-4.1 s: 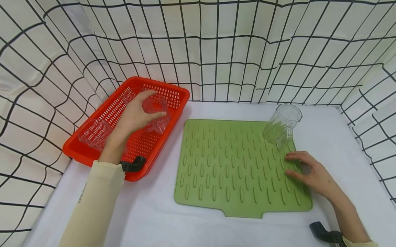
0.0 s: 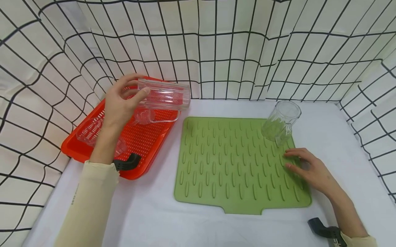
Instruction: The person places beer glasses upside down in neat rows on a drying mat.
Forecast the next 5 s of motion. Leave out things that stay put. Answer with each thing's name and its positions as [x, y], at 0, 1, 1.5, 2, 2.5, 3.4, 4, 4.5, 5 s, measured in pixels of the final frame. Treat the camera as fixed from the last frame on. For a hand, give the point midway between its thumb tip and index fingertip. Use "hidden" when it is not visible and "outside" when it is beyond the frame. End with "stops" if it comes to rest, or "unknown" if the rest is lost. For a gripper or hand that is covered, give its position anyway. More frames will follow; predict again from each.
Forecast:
clear glass beer mug: [163, 96] [178, 101] [184, 103] [189, 104] [196, 106] [210, 111] [215, 115] [220, 120] [221, 123]
left hand: [139, 83] [155, 90] [160, 91] [165, 92] [171, 93] [184, 99] [189, 104] [194, 109] [195, 113]
right hand: [275, 160] [285, 151] [284, 146] [276, 139] [267, 136] [251, 129] [238, 127] [233, 124] [233, 126]

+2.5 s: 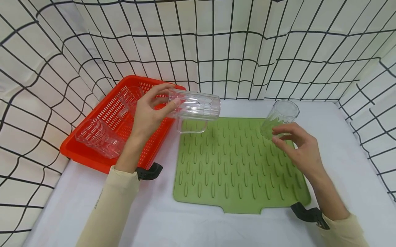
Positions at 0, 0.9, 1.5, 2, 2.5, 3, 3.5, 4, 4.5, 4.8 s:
clear glass beer mug: [194, 106] [208, 111] [213, 115] [218, 120] [219, 123] [223, 123] [225, 124] [230, 123] [236, 117] [239, 116]
left hand: [169, 94] [182, 99] [188, 104] [192, 109] [193, 113] [197, 117] [198, 119] [196, 125] [193, 135] [192, 143]
right hand: [265, 135] [249, 129] [236, 127] [231, 124] [231, 126] [233, 125] [233, 124] [234, 120] [237, 113] [237, 109]

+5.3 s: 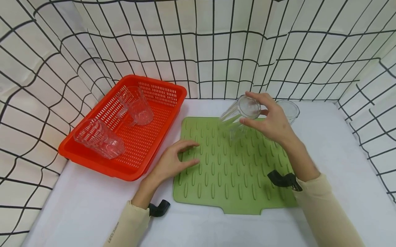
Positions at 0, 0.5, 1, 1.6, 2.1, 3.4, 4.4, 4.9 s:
left hand: [192, 153] [193, 162] stops
right hand: [235, 107] [235, 109] [233, 110] [232, 110] [229, 111] [229, 110] [237, 109] [245, 112]

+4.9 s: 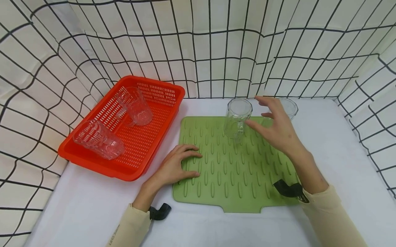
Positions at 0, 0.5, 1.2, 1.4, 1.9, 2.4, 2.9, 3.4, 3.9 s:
right hand: [243, 110] [248, 117] [257, 129] [257, 132] [259, 140] [263, 148] [266, 155] [270, 158] [270, 162]

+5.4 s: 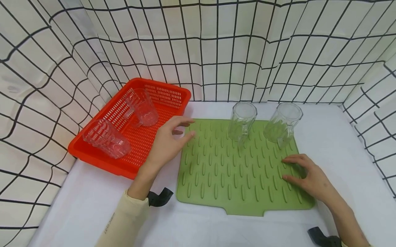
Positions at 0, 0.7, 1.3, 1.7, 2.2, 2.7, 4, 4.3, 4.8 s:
left hand: [187, 128] [170, 108] [160, 98] [152, 93] [145, 90] [138, 89] [135, 91] [136, 92] [135, 95]

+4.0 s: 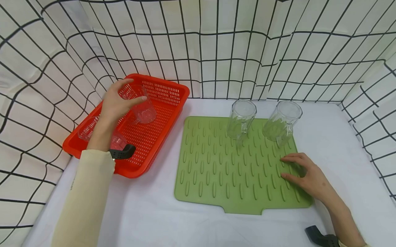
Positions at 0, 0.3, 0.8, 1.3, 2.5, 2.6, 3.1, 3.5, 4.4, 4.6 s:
clear glass beer mug: [140, 104] [140, 104] [140, 104] [140, 105] [145, 99] [145, 98] [148, 96] [150, 92] [158, 92] [161, 93]

